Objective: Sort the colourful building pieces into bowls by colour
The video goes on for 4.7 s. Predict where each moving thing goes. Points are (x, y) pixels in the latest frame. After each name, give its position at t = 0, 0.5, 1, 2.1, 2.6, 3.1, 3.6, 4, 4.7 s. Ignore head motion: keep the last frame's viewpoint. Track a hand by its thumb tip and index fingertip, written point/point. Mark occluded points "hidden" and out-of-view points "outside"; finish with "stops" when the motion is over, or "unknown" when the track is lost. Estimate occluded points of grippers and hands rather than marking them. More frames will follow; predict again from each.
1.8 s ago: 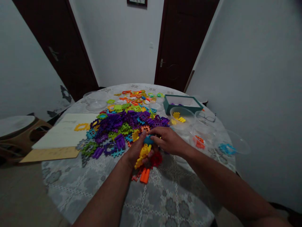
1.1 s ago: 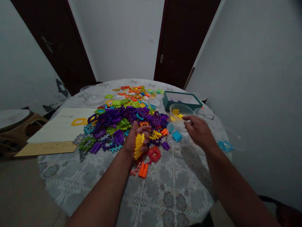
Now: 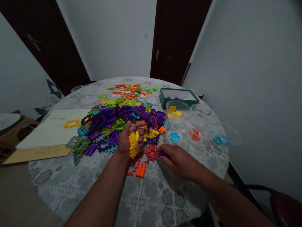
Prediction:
blue gear piece: (175, 137) (175, 137) (175, 137) (172, 136) (171, 131) (186, 120) (227, 134) hidden hidden
small purple connector: (161, 154) (183, 121) (175, 116) hidden hidden hidden hidden hidden hidden
yellow gear piece: (134, 149) (135, 149) (135, 150) (133, 150) (133, 148) (135, 149) (137, 149) (137, 149) (157, 131)
bunch of yellow connectors: (134, 137) (137, 138) (136, 137) (139, 137) (141, 136) (140, 138) (139, 139) (136, 139) (134, 136)
left hand: (131, 121)/(143, 124) (137, 124)/(145, 126) (137, 124)/(145, 126) (140, 125)/(146, 126) (139, 125)/(146, 126) (140, 125)/(147, 127) (140, 125)/(147, 127) (135, 123)/(145, 127) (127, 121)/(138, 125)
right hand: (162, 156)/(158, 155) (184, 123)/(179, 120) (177, 116)/(174, 115) (172, 134)/(170, 134) (171, 135)/(168, 134) (189, 121)/(187, 119) (232, 125)/(234, 120) (154, 156)/(145, 147) (164, 134)/(159, 128)

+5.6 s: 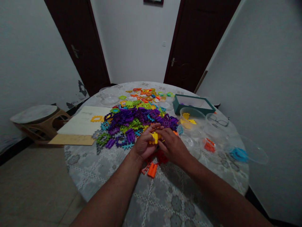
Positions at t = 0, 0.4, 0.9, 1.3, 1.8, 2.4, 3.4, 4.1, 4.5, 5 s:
bunch of yellow connectors: (154, 137) (157, 140) (156, 138) (152, 140) (188, 118) (191, 122) stops
orange double-tube connector: (152, 170) (152, 170) (152, 170) (152, 170) (152, 170) (152, 170) (156, 160) stops
handful of mixed building pieces: hidden hidden hidden hidden hidden hidden (117, 136) (128, 136) (135, 143) (136, 146)
left hand: (155, 142)/(159, 125) (157, 143)/(162, 126) (157, 129)/(160, 126) (151, 123)/(162, 126) (140, 121)/(151, 122) (136, 121)/(144, 121) (118, 130)/(104, 129) (132, 133)/(118, 128) (139, 136)/(126, 129) (141, 136)/(127, 130)
right hand: (159, 141)/(154, 133) (166, 140)/(160, 135) (191, 118)/(191, 109) (155, 146)/(151, 134) (188, 121)/(187, 113) (152, 160)/(147, 148) (152, 158)/(153, 143) (149, 160)/(151, 143) stops

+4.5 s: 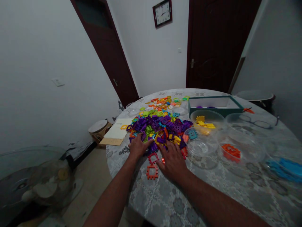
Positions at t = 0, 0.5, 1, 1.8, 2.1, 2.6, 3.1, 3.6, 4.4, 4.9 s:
handful of mixed building pieces: (149, 146) (149, 148) (147, 150) (152, 149) (153, 147) (154, 147) (156, 147) (159, 145) (155, 144) (154, 144)
left hand: (152, 140)/(142, 134) (152, 139)/(143, 135) (146, 135)/(146, 137) (150, 132)/(148, 132) (152, 133)/(149, 135) (152, 135)/(147, 132) (157, 135)/(151, 132) (163, 140)/(160, 132) (157, 139)/(158, 134) (155, 139)/(156, 133)

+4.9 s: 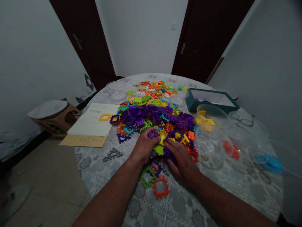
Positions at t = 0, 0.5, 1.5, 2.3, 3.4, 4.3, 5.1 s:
handful of mixed building pieces: (159, 145) (158, 143) (174, 135) (176, 141) hidden (188, 150) (186, 149)
blue square grid piece: hidden hidden (179, 131) (190, 132) (289, 159) hidden hidden
blue gear ring: hidden hidden (180, 122) (181, 130) hidden (225, 140) outside
lime green gear piece: (159, 149) (162, 151) (199, 148) (203, 157) hidden (239, 177) (219, 171)
purple square grid piece: (153, 134) (148, 132) (164, 123) (168, 130) hidden (185, 136) hidden
left hand: (161, 140)/(158, 129) (158, 137)/(151, 126) (178, 126)/(170, 117) (179, 131)/(175, 125) unknown
right hand: (169, 159)/(166, 145) (169, 159)/(169, 144) (190, 147)/(185, 141) (195, 140)/(195, 131) outside (218, 135)/(212, 129) (251, 156)/(244, 145)

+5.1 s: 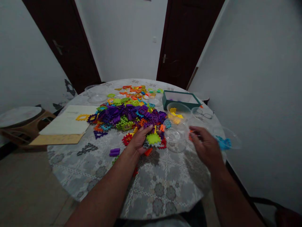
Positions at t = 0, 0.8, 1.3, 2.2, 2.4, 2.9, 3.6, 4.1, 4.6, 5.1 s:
lime green gear piece: (153, 138) (158, 137) (160, 141) (194, 122) stops
grey gear piece: hidden hidden hidden (152, 137) (152, 138) (157, 134) (182, 135) (175, 134) (180, 155) (174, 150)
clear plastic bowl: (177, 138) (177, 138) (177, 138) (177, 138) (177, 138) (178, 138) (178, 138) (172, 139) (175, 149) (178, 142)
right hand: (194, 135)/(191, 129) (162, 143)/(159, 141) (162, 146)/(160, 145) (204, 115)/(202, 111) (170, 137)/(166, 129) (162, 134)/(157, 131) (187, 134)/(187, 138) (179, 133)/(176, 130) (186, 154)/(181, 152) (181, 152)/(176, 150)

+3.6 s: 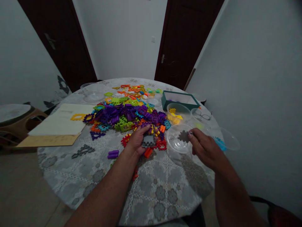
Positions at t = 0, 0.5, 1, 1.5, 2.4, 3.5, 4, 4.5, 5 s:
grey gear piece: (184, 136) (176, 134) (183, 157) (176, 151) (172, 145) hidden hidden hidden hidden
clear plastic bowl: (179, 139) (173, 140) (177, 150) (180, 143) (177, 142) hidden hidden hidden hidden
purple square grid piece: hidden hidden hidden hidden hidden (143, 127) (148, 130) (155, 129) (173, 99)
left hand: (151, 127)/(151, 127) (151, 127)/(151, 126) (150, 126)/(150, 127) (151, 126)/(150, 126) (150, 126)/(149, 126) (137, 122)/(148, 123) (144, 122)/(150, 123) (148, 126)/(150, 123) (149, 130)/(148, 123)
right hand: (189, 135)/(189, 139) (181, 134)/(177, 131) (189, 156)/(184, 154) (182, 153)/(178, 152) (178, 146)/(175, 146) (159, 92)/(160, 89) (153, 127)/(150, 126) (159, 127)/(159, 127) (176, 102)/(175, 97)

